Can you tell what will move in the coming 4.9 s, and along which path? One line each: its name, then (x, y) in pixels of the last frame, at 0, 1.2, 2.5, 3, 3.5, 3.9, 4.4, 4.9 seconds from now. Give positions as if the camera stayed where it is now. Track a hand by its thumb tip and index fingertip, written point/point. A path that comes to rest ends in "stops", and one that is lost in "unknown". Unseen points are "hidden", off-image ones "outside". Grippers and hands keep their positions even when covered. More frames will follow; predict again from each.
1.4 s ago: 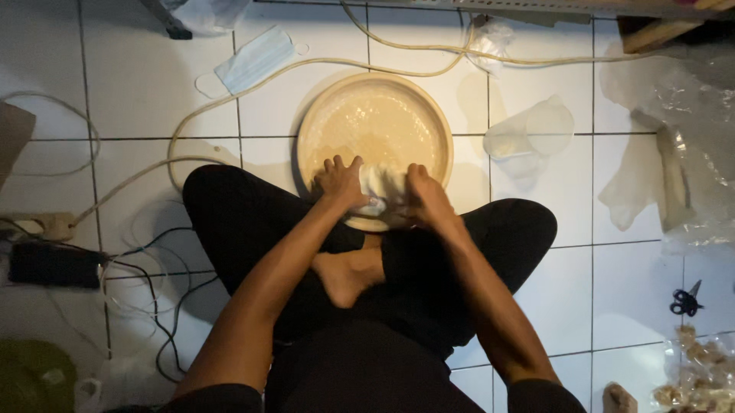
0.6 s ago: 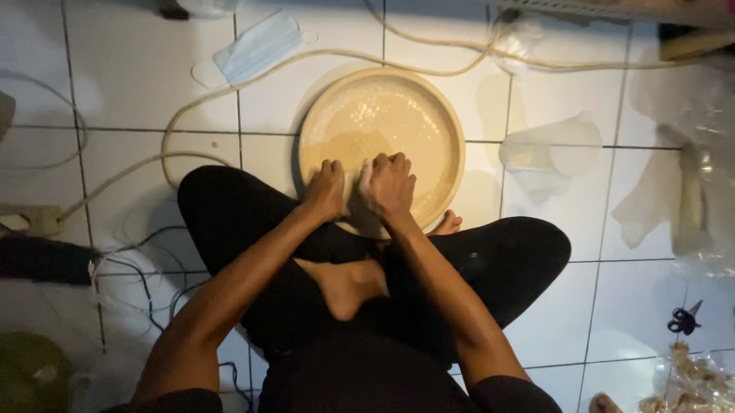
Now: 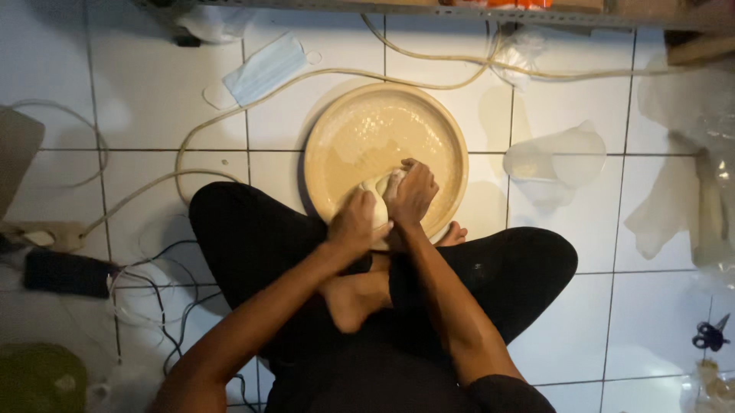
pale white lump of dough: (380, 204) (386, 195) (387, 210) (386, 178) (388, 201) (385, 220) (391, 194) (385, 200)
left hand: (388, 227)/(372, 203) (399, 157)/(391, 147) (381, 217)/(391, 167) (409, 182)/(393, 147) (386, 193)/(388, 180) (383, 234)/(389, 188) (411, 217)/(389, 173) (405, 216)/(390, 171)
right hand: (396, 173)/(405, 162) (389, 168)/(400, 154) (393, 168)/(399, 183) (400, 135)/(401, 152) (403, 176)/(401, 166) (394, 205)/(398, 199) (390, 163)/(398, 182) (402, 159)/(406, 176)

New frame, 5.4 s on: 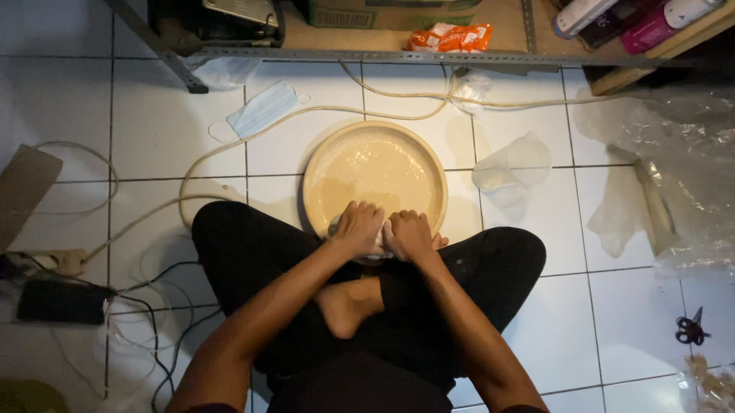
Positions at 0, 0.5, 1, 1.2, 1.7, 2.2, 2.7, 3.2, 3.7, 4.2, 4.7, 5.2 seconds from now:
pale white lump of dough: (377, 239) (379, 238) (370, 212) (370, 204) (367, 202) (369, 234) (369, 230) (367, 217) (372, 219) (369, 219) (351, 213) (362, 214)
left hand: (384, 247)/(380, 218) (375, 235)/(379, 219) (370, 221)/(375, 193) (385, 216)/(373, 187) (387, 223)/(368, 189) (369, 225)/(368, 215) (371, 241)/(376, 213) (394, 229)/(372, 204) (385, 228)/(364, 195) (369, 226)/(354, 196) (330, 221)/(333, 195) (345, 204)/(346, 201)
right hand: (391, 234)/(392, 223) (390, 211)/(395, 223) (379, 200)/(385, 197) (379, 180)/(387, 192) (383, 176)/(389, 187) (387, 223)/(394, 222) (385, 227)/(387, 216) (386, 197)/(393, 206) (399, 215)/(403, 199) (398, 245)/(409, 214) (354, 189)/(380, 185) (379, 182)/(384, 187)

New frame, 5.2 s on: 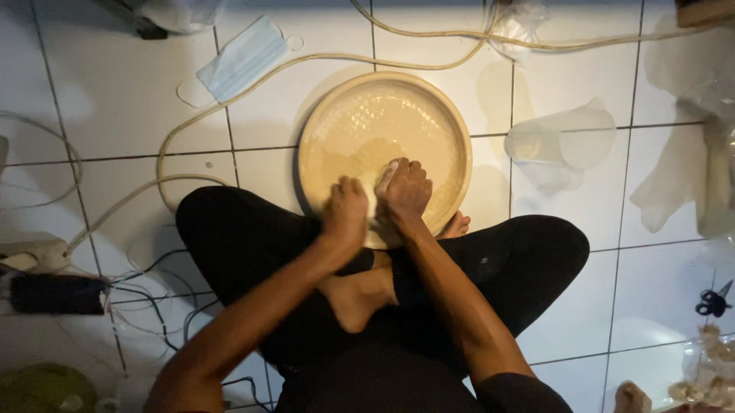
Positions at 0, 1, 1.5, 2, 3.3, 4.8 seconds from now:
pale white lump of dough: (372, 204) (395, 200) (389, 210) (391, 235) (388, 177) (389, 189)
left hand: (352, 193)/(352, 191) (434, 184)/(416, 142) (424, 209)/(407, 178) (377, 263)/(387, 206) (389, 158)/(387, 151) (408, 199)/(388, 160)
right hand: (392, 164)/(398, 167) (420, 135)/(405, 153) (394, 197)/(404, 185) (396, 261)/(410, 215) (398, 134)/(400, 142) (403, 144)/(404, 164)

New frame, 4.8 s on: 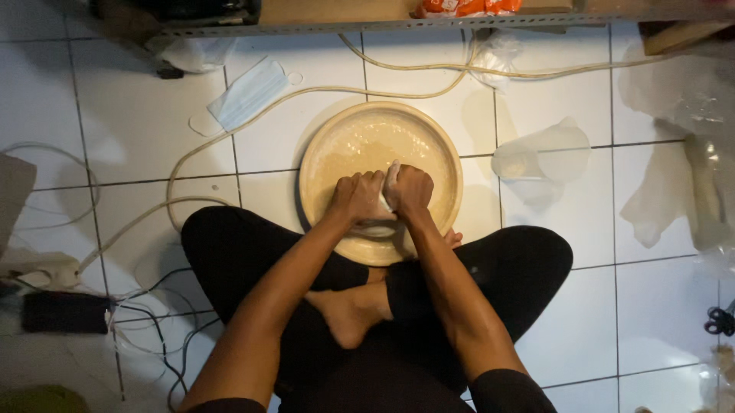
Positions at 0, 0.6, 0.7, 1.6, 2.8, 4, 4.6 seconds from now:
pale white lump of dough: (381, 206) (384, 236) (388, 223) (381, 203) (378, 234) (383, 219) (364, 231)
left hand: (399, 215)/(379, 180) (375, 237)/(384, 228) (395, 223)/(391, 214) (389, 217)/(380, 175) (377, 249)/(373, 221) (374, 239)/(367, 199) (363, 231)/(354, 199)
right hand: (392, 164)/(395, 184) (395, 239)/(395, 219) (402, 218)/(399, 201) (381, 174)/(391, 181) (379, 226)/(386, 216) (423, 214)/(426, 202) (348, 214)/(378, 188)

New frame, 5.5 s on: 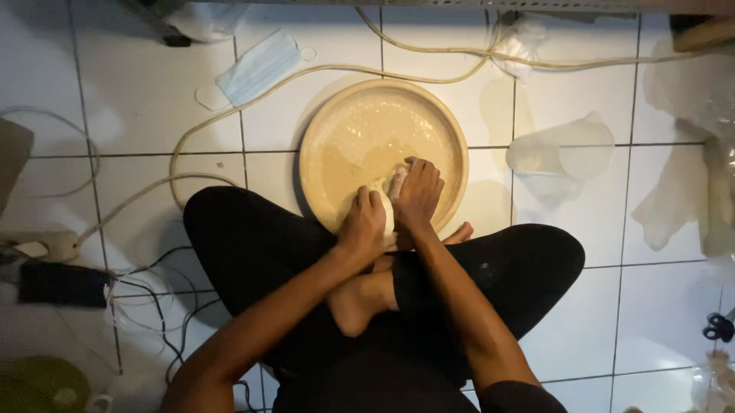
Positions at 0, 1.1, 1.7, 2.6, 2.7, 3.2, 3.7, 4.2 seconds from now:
pale white lump of dough: (386, 204) (396, 219) (404, 231) (393, 180) (394, 182) (394, 205) (395, 208) (392, 197)
left hand: (389, 239)/(377, 205) (395, 200)/(407, 176) (385, 243)/(406, 208) (414, 187)/(403, 149) (419, 183)/(403, 152) (392, 212)/(397, 169) (412, 223)/(398, 185) (420, 209)/(392, 171)
right hand: (399, 170)/(408, 161) (397, 190)/(403, 188) (396, 255)/(406, 204) (420, 132)/(415, 153) (418, 135)/(412, 154) (406, 172)/(411, 186) (392, 173)/(405, 194) (400, 147)/(409, 169)

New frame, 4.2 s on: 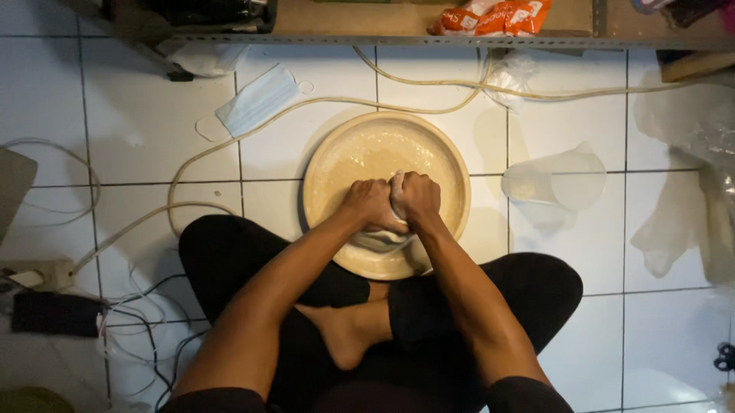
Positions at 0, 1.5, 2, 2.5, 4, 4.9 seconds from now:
pale white lump of dough: (385, 223) (382, 245) (383, 248) (389, 245) (379, 229) (392, 233)
left hand: (412, 235)/(385, 197) (407, 261)/(384, 223) (401, 259)/(382, 212) (369, 263)/(378, 210) (396, 253)/(377, 237) (420, 199)/(398, 191)
right hand: (393, 174)/(403, 194) (390, 212)/(400, 226) (399, 210)/(414, 209) (416, 260)/(430, 227) (398, 187)/(405, 188) (419, 167)/(399, 186)

